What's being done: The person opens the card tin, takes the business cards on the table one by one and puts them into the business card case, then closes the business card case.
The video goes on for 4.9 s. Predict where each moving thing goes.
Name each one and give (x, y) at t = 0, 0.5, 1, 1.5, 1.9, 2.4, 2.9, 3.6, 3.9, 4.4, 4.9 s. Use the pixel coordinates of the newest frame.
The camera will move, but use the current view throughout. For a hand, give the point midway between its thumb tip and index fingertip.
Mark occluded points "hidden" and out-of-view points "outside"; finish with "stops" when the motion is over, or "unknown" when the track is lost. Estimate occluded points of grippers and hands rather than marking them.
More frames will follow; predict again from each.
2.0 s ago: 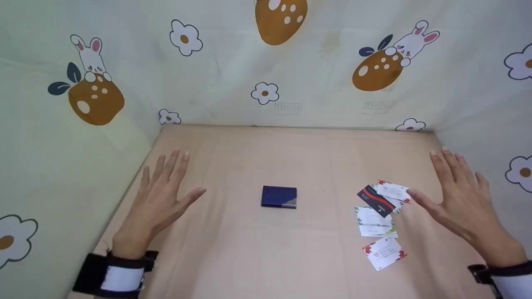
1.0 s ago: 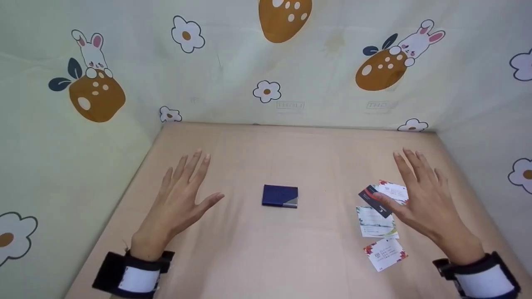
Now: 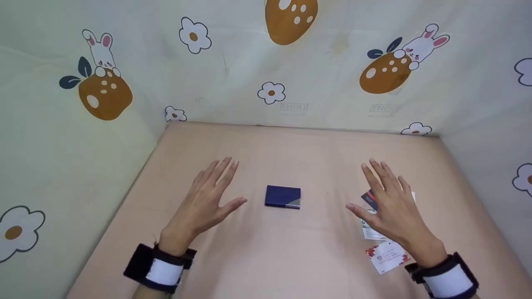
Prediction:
left hand: (237, 184) (250, 185) (259, 186) (267, 192) unknown
right hand: (352, 189) (335, 187) (314, 191) (305, 194) (299, 195) (293, 196) (286, 197) (284, 199) (282, 201) stops

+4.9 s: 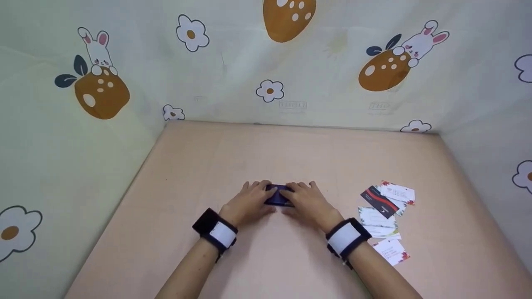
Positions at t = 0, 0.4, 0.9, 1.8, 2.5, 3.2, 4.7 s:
left hand: (273, 201) (266, 199) (267, 195) (267, 195) (267, 193) (268, 188) (270, 182)
right hand: (278, 202) (277, 202) (278, 201) (281, 198) (280, 197) (280, 194) (285, 173)

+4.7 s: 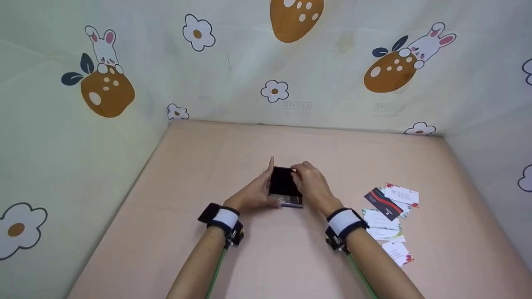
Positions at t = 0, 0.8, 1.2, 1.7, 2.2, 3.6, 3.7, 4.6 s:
right hand: (289, 174) (293, 185) (292, 191) (297, 186) (315, 189) (372, 197) (375, 197) (397, 200)

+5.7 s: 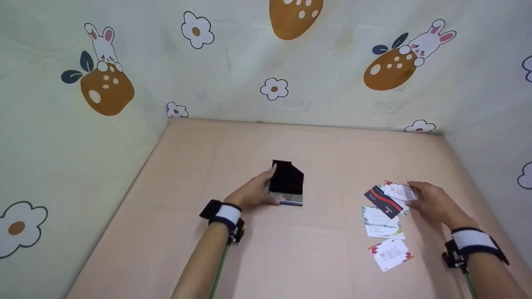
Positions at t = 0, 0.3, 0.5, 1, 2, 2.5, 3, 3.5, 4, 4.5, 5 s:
white business card with red flowers: (401, 192) (398, 191) (396, 190) (391, 188) (353, 177) (340, 176) (327, 178) (311, 177) (302, 178) (297, 179) (289, 181)
right hand: (404, 197) (403, 196) (403, 195) (399, 192) (363, 180) (349, 178) (334, 179) (319, 178) (307, 179) (301, 180) (295, 181)

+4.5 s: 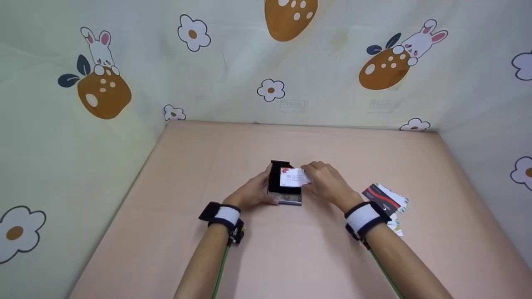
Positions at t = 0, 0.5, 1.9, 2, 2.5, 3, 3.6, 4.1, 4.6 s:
white business card with red flowers: (295, 177) (290, 179) (284, 183) (284, 183) (283, 183) (282, 186) (282, 189) stops
right hand: (299, 179) (294, 181) (288, 187) (287, 187) (283, 186) (282, 193) (282, 199) (284, 197) (311, 189)

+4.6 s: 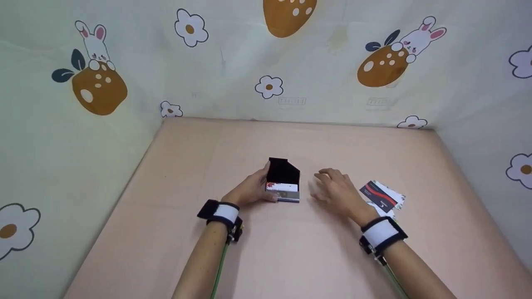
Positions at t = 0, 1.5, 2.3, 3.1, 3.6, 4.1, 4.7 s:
black business card with red stripe: (378, 196) (378, 196) (379, 195) (377, 195) (376, 194) (373, 193) (363, 187)
right hand: (310, 186) (365, 192) (378, 200) (380, 200) (379, 198) (378, 196) (368, 187)

